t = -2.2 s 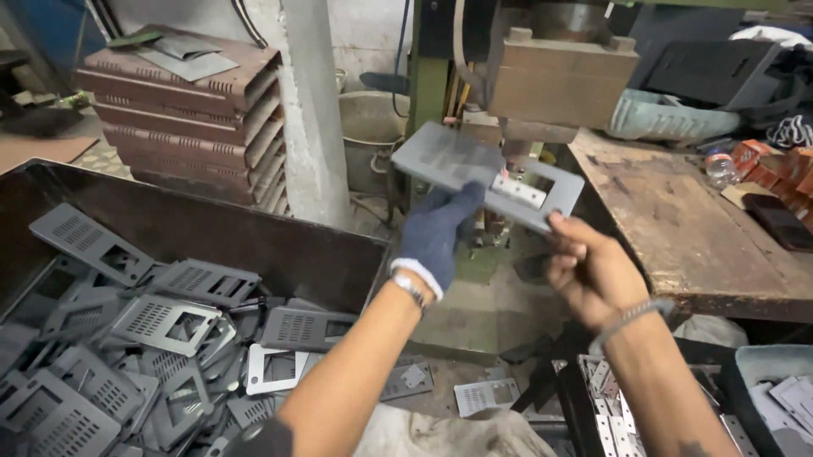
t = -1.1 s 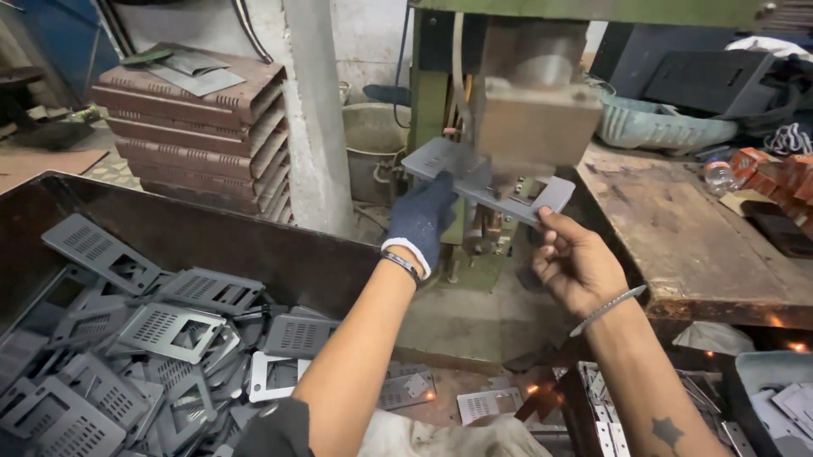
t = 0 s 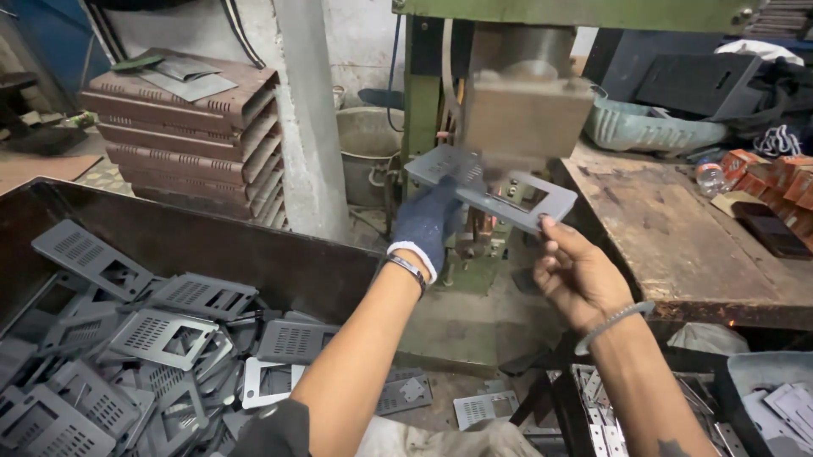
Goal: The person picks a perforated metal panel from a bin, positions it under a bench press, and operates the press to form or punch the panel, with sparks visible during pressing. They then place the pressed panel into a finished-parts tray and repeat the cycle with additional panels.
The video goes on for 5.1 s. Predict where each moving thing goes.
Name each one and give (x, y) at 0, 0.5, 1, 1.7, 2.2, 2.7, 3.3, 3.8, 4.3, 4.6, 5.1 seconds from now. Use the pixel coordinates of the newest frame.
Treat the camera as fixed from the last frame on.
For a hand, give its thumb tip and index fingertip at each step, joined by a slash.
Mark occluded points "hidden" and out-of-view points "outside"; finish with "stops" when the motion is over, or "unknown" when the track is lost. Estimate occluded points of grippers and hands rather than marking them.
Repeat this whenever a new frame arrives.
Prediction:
gray vented metal panel: (488, 188) (468, 181) (471, 177) outside outside (479, 400) (471, 333) (460, 318) (464, 339) stops
small metal hinge: hidden hidden hidden hidden outside (444, 418) (443, 348) (424, 339) (425, 343) (422, 342) (419, 334)
small notched metal plate: hidden hidden hidden outside outside outside (559, 357) (452, 357) (450, 367) (438, 368) (433, 363)
left hand: (446, 178)/(453, 182) (430, 171)/(436, 175) (450, 188)/(442, 173) (489, 449)/(500, 434) outside outside/(425, 424) (424, 371)/(444, 369) (413, 371)/(431, 364) (409, 371)/(428, 365) (402, 361)/(410, 364) (397, 358)/(405, 360)
right hand: (549, 222)/(552, 227) (513, 208)/(518, 215) (619, 297)/(615, 306) outside outside outside (571, 363)/(571, 360) (456, 363)/(468, 363) (479, 354)/(481, 340) (466, 364)/(472, 351) (467, 360)/(472, 349)

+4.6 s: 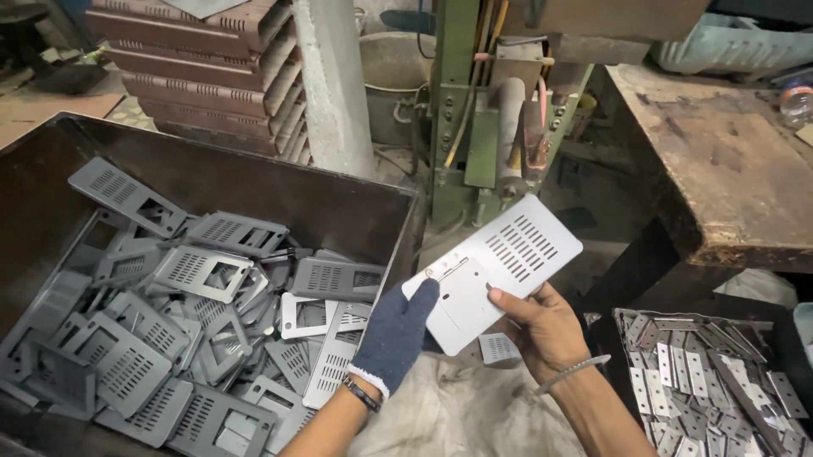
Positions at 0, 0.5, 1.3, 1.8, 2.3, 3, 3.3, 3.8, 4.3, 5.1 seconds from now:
gray vented metal panel: (493, 272) (490, 267) (486, 262) (485, 261) (485, 260) (482, 256) (483, 255) (531, 262) (571, 137) (569, 137)
small metal hinge: (452, 269) (449, 262) (445, 259) (444, 258) (444, 257) (441, 257) (442, 256) (487, 261) (527, 133) (525, 126)
small notched metal plate: (467, 294) (463, 289) (460, 287) (458, 285) (459, 285) (457, 283) (458, 283) (508, 291) (551, 154) (551, 147)
left hand: (432, 286)/(439, 291) (428, 282)/(434, 287) (426, 280)/(435, 283) (424, 280)/(432, 280) (427, 279)/(434, 282) (425, 280)/(436, 277) (425, 279)/(438, 282) (471, 281)/(478, 278) (517, 144)/(514, 167) (509, 139)/(514, 144)
right hand: (497, 292)/(502, 279) (498, 288)/(503, 278) (493, 283)/(498, 270) (492, 282)/(497, 266) (492, 279)/(497, 264) (492, 274)/(496, 258) (493, 274)/(498, 257) (546, 280)/(548, 260) (595, 146)/(587, 139) (585, 134)/(581, 127)

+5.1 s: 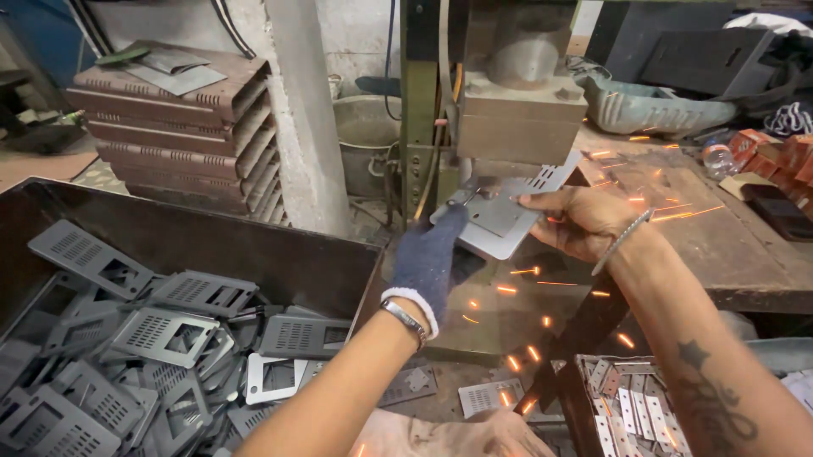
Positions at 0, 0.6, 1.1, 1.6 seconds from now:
gray vented metal panel: (514, 203) (521, 197) (520, 195) (531, 192)
small notched metal plate: (499, 212) (507, 206) (508, 205) (518, 198)
left hand: (458, 209)/(465, 211) (466, 200)/(472, 203) (451, 210)/(455, 199) (462, 201)/(467, 194)
right hand: (530, 199)/(527, 193) (538, 192)/(541, 187) (540, 190)/(536, 188) (549, 183)/(555, 178)

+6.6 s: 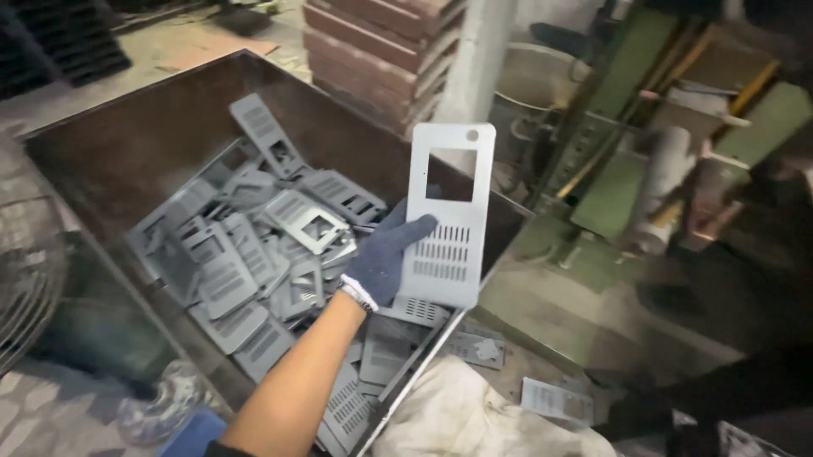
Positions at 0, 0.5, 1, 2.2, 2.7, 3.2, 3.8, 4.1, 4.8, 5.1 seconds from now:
gray vented metal panel: (447, 216) (536, 310) (607, 391) (576, 388) (606, 389) (641, 317) (636, 309) (641, 303) (660, 277) (688, 231)
small metal hinge: hidden hidden outside (615, 361) (638, 367) (665, 374) (659, 361) (658, 360) (689, 337) (718, 286)
left hand: (427, 220)/(437, 193) (530, 252)/(559, 271) (645, 332)/(630, 369) (601, 332)/(581, 357) (625, 342)/(609, 322) (639, 360)/(648, 356) (615, 337)/(621, 331) (619, 334)/(624, 328) (641, 313)/(648, 299) (663, 261)/(665, 250)

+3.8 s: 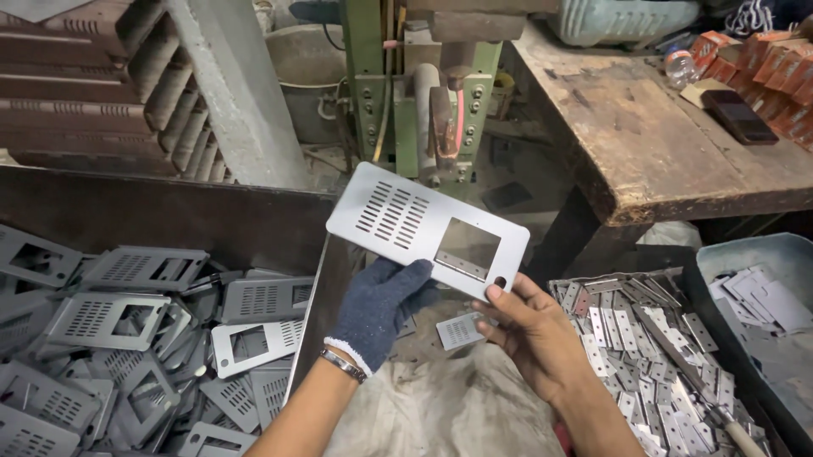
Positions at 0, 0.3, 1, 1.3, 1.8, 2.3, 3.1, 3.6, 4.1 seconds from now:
gray vented metal panel: (428, 232) (426, 227) (420, 201) (411, 153) (424, 91) (420, 90) (430, 93) (428, 99) (402, 88)
small metal hinge: (461, 265) (458, 266) (460, 239) (453, 188) (458, 108) (463, 110) (470, 113) (468, 117) (430, 103)
left hand: (420, 266)/(427, 257) (418, 263)/(424, 255) (414, 241)/(419, 224) (399, 191)/(405, 177) (412, 99)/(417, 96) (406, 100)/(410, 112) (371, 95)/(373, 93) (381, 93)/(389, 95) (352, 86)/(356, 89)
right hand: (494, 289)/(488, 277) (493, 286)/(487, 276) (511, 262)/(498, 247) (512, 210)/(502, 200) (508, 116)/(519, 119) (503, 117)/(506, 120) (512, 122)/(519, 128) (517, 130)/(516, 133) (479, 114)/(481, 118)

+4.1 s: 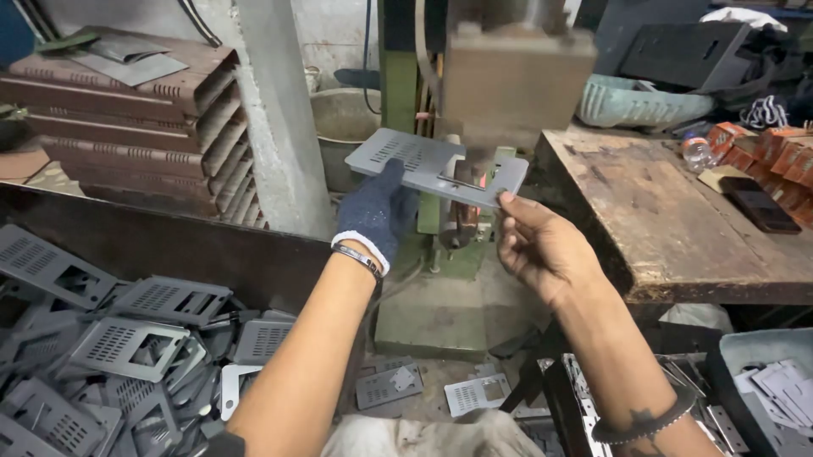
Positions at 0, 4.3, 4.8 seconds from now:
gray vented metal panel: (438, 169) (437, 384) (456, 334)
small metal hinge: (462, 183) (410, 422) (434, 350)
left hand: (394, 163)/(397, 165) (388, 453)/(400, 403) (418, 381)/(428, 350)
right hand: (507, 197)/(509, 201) outside (774, 417)/(802, 415)

